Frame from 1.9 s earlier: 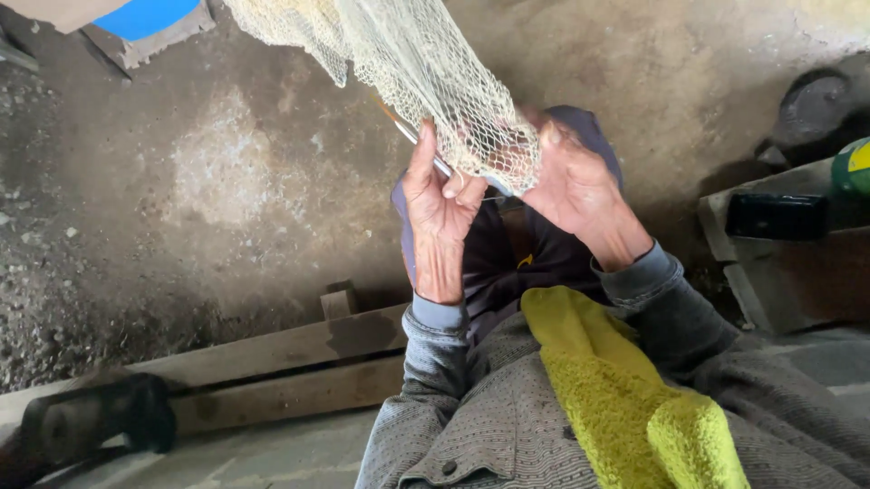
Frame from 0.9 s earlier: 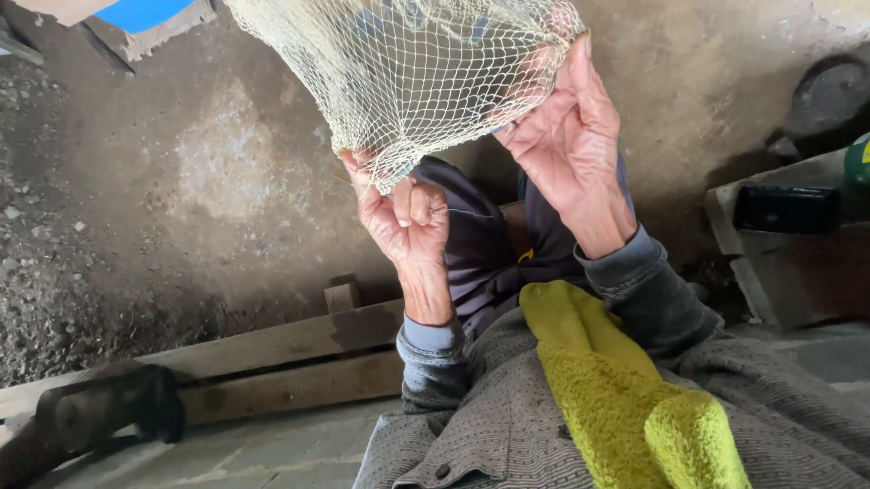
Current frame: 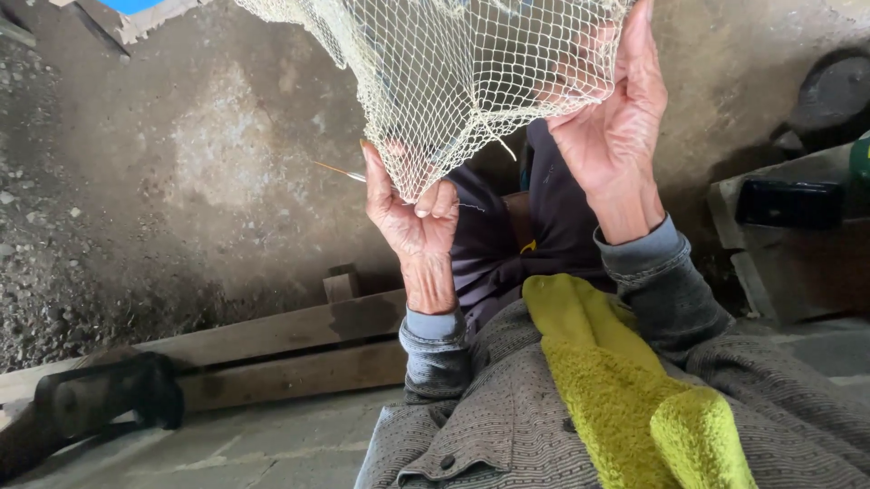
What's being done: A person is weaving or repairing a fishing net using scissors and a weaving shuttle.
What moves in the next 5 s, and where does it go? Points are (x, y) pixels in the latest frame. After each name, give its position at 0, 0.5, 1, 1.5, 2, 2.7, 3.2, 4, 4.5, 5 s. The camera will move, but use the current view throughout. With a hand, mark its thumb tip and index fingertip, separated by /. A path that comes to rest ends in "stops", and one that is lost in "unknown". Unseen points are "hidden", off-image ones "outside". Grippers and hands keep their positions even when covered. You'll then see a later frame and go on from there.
white fishing net: (455, 71) (474, 38) (443, 52) (452, 77) (460, 75) (464, 76) (454, 77) (453, 83) (454, 84) (458, 88)
orange weaving shuttle wound with white thread: (378, 183) (462, 148) (413, 172) (415, 172) (424, 171) (424, 172) (422, 175) (412, 162) (409, 173) (412, 172)
left hand: (370, 156)/(390, 150) (469, 126)/(524, 125) (423, 150)/(427, 147) (431, 151)/(428, 150) (452, 151)/(441, 157) (456, 149)/(445, 173) (456, 155)/(446, 158) (458, 157)/(442, 165) (452, 141)/(442, 180) (462, 146)/(441, 163)
right hand: (638, 24)/outside (569, 57)/(523, 28) (555, 60)/(520, 39) (553, 71)/(514, 49) (550, 76)/(524, 63) (553, 79)/(513, 59) (519, 107)/(509, 82) (528, 109)/(536, 82) (533, 95)/(531, 84) (531, 93)/(531, 82)

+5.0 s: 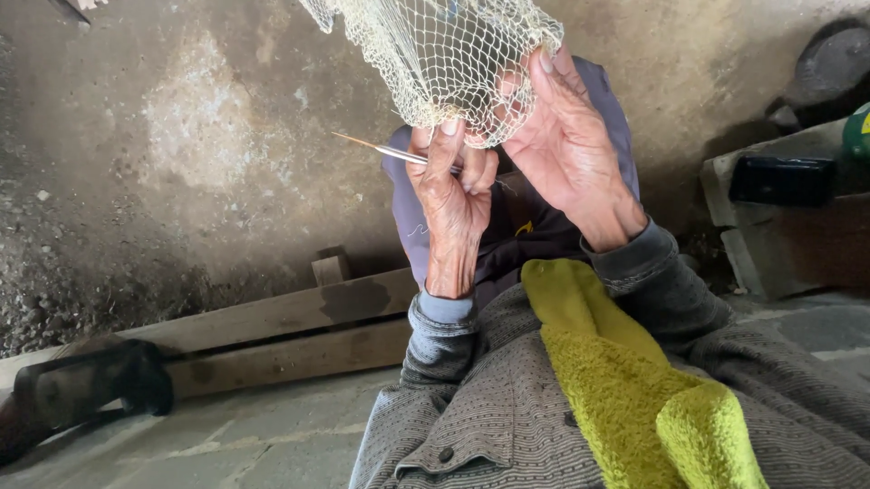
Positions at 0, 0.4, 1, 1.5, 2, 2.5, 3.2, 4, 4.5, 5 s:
white fishing net: (455, 61) (460, 59) (457, 58) (462, 54) (454, 55) (446, 58) (452, 57) (439, 54) (448, 49) (445, 45)
orange weaving shuttle wound with white thread: (405, 156) (402, 159) (404, 133) (407, 121) (405, 128) (401, 132) (418, 133) (397, 123) (400, 148) (388, 148)
left hand: (459, 126)/(436, 145) (455, 128)/(444, 159) (445, 117)/(463, 110) (482, 112)/(485, 108) (477, 104)/(473, 128) (468, 102)/(471, 129) (474, 99)/(469, 156) (421, 85)/(474, 76) (432, 106)/(427, 143) (385, 117)/(410, 152)
right hand: (535, 67)/(537, 55) (547, 55)/(540, 36) (534, 66)/(544, 56) (533, 64)/(532, 53) (520, 100)/(524, 56) (500, 106)/(517, 63) (507, 112)/(535, 85) (524, 64)/(505, 66) (547, 45)/(552, 24) (560, 39)/(555, 26)

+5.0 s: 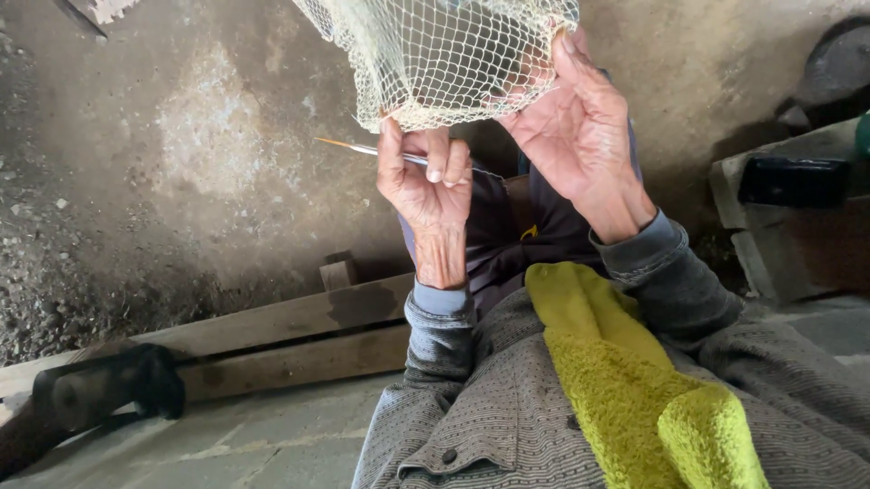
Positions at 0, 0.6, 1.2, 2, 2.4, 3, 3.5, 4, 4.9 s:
white fishing net: (446, 54) (441, 60) (438, 59) (469, 66) (511, 53) (519, 47) (516, 56) (511, 66) (398, 83)
orange weaving shuttle wound with white thread: (391, 155) (380, 159) (380, 167) (391, 182) (400, 177) (382, 180) (380, 182) (394, 180) (389, 190)
left hand: (388, 125)/(413, 159) (381, 132)/(394, 149) (388, 154)/(385, 147) (412, 157)/(417, 147) (392, 156)/(402, 150) (366, 153)/(365, 124) (355, 162)/(361, 142) (381, 156)/(412, 129) (412, 166)/(421, 166)
right hand: (558, 46)/(553, 34) (545, 56)/(554, 47) (554, 61)/(562, 47) (615, 27)/(565, 10) outside outside outside/(777, 2) outside/(736, 32) (528, 65)/(470, 48)

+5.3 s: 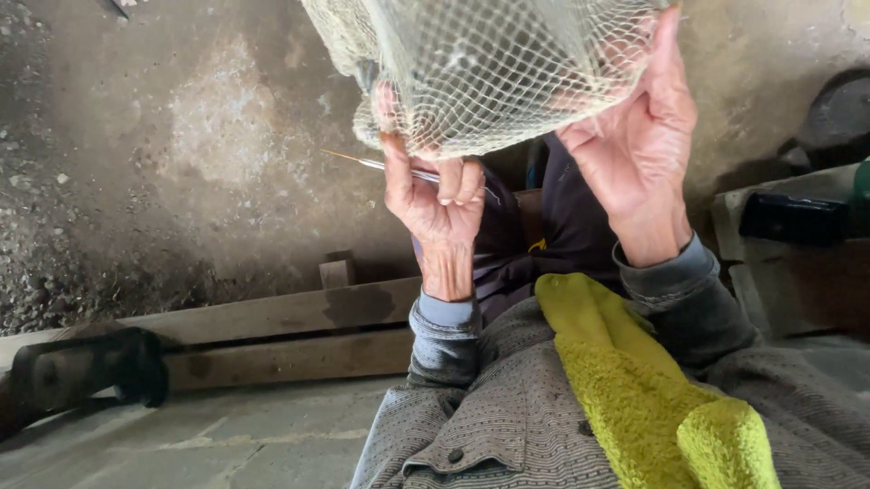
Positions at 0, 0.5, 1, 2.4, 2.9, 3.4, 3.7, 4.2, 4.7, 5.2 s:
white fishing net: (487, 68) (498, 69) (498, 76) (483, 85) (494, 89) (500, 91) (494, 91) (500, 89) (524, 73) (529, 75)
orange weaving shuttle wound with white thread: (397, 168) (397, 177) (404, 180) (428, 161) (422, 163) (435, 165) (427, 163) (434, 162) (430, 175) (438, 186)
left hand: (388, 139)/(380, 87) (373, 154)/(395, 144) (381, 150)/(366, 102) (496, 156)/(492, 176) (480, 152)/(477, 144) (506, 160)/(500, 150) (490, 153)/(473, 148) (501, 151)/(492, 136) (488, 144)/(484, 153) (511, 151)/(496, 147)
right hand: (669, 29)/(623, 9) (664, 45)/outside (662, 52)/(651, 4) (540, 131)/(567, 71) (544, 114)/(536, 105) (540, 117)/(530, 104) (544, 114)/(531, 108) (549, 106)/(543, 96) (551, 93)/(567, 99) (554, 87)/(559, 73)

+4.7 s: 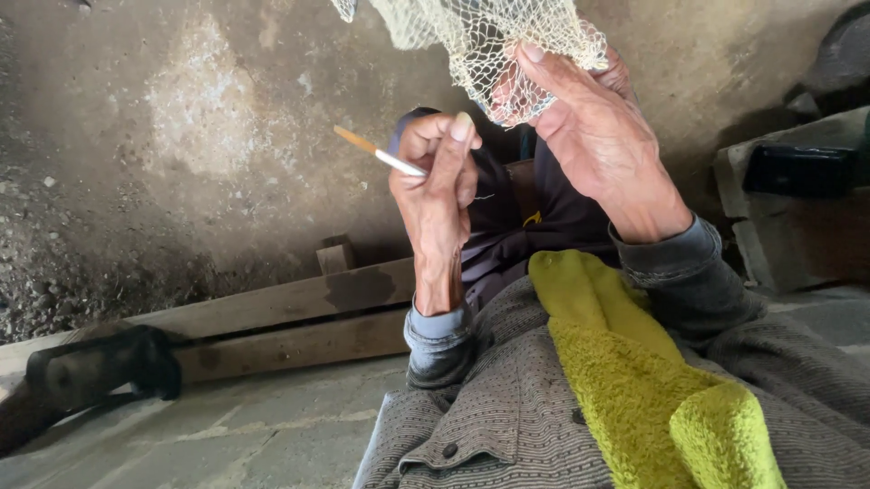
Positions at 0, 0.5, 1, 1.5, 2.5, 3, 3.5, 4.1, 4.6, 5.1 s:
white fishing net: (496, 41) (499, 45) (495, 47) (500, 47) (501, 45) (511, 53) (513, 53) (504, 60) (527, 47) (517, 43)
orange weaving shuttle wound with white thread: (401, 164) (410, 177) (394, 174) (424, 206) (377, 181) (435, 212) (434, 178) (408, 146) (379, 165) (483, 197)
left hand: (461, 126)/(459, 135) (486, 132)/(469, 129) (462, 125)/(453, 130) (493, 142)/(488, 134) (439, 130)/(431, 141) (497, 148)/(500, 139) (500, 125)/(495, 125) (479, 139)/(470, 152) (422, 137)/(421, 141) (498, 186)/(524, 170)
right hand: (527, 61)/(545, 68) (529, 56)/(533, 40) (533, 67)/(553, 31) (527, 63)/(530, 56) (541, 58)/(553, 35) (539, 60)/(548, 52) (535, 69)/(546, 65) (526, 79)/(535, 72) (565, 57)/(585, 15) (561, 39)/(576, 74)

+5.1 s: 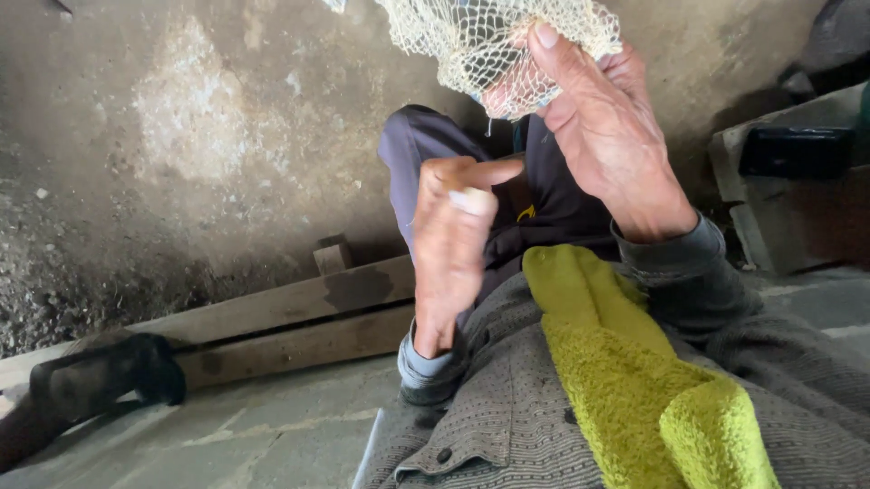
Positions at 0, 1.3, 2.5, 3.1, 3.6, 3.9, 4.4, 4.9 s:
white fishing net: (496, 41) (501, 51) (496, 55) (501, 61) (497, 61) stops
orange weaving shuttle wound with white thread: (469, 201) (385, 147) (419, 146) (417, 150) (413, 155) (409, 156) (411, 153) (407, 145)
left hand: (483, 189)/(510, 171) (357, 141)/(392, 125) (460, 137)/(478, 135) (474, 142)/(478, 141) (470, 148)/(469, 142) (466, 147)/(467, 143) (466, 143)/(468, 142) (432, 136)/(462, 141)
right hand: (542, 35)/(559, 70) (536, 63)/(536, 74) (535, 68)/(548, 37) (528, 70)/(521, 58) (525, 74)/(511, 77) (528, 70)/(511, 65) (533, 62)/(520, 76) (530, 59)/(512, 51)

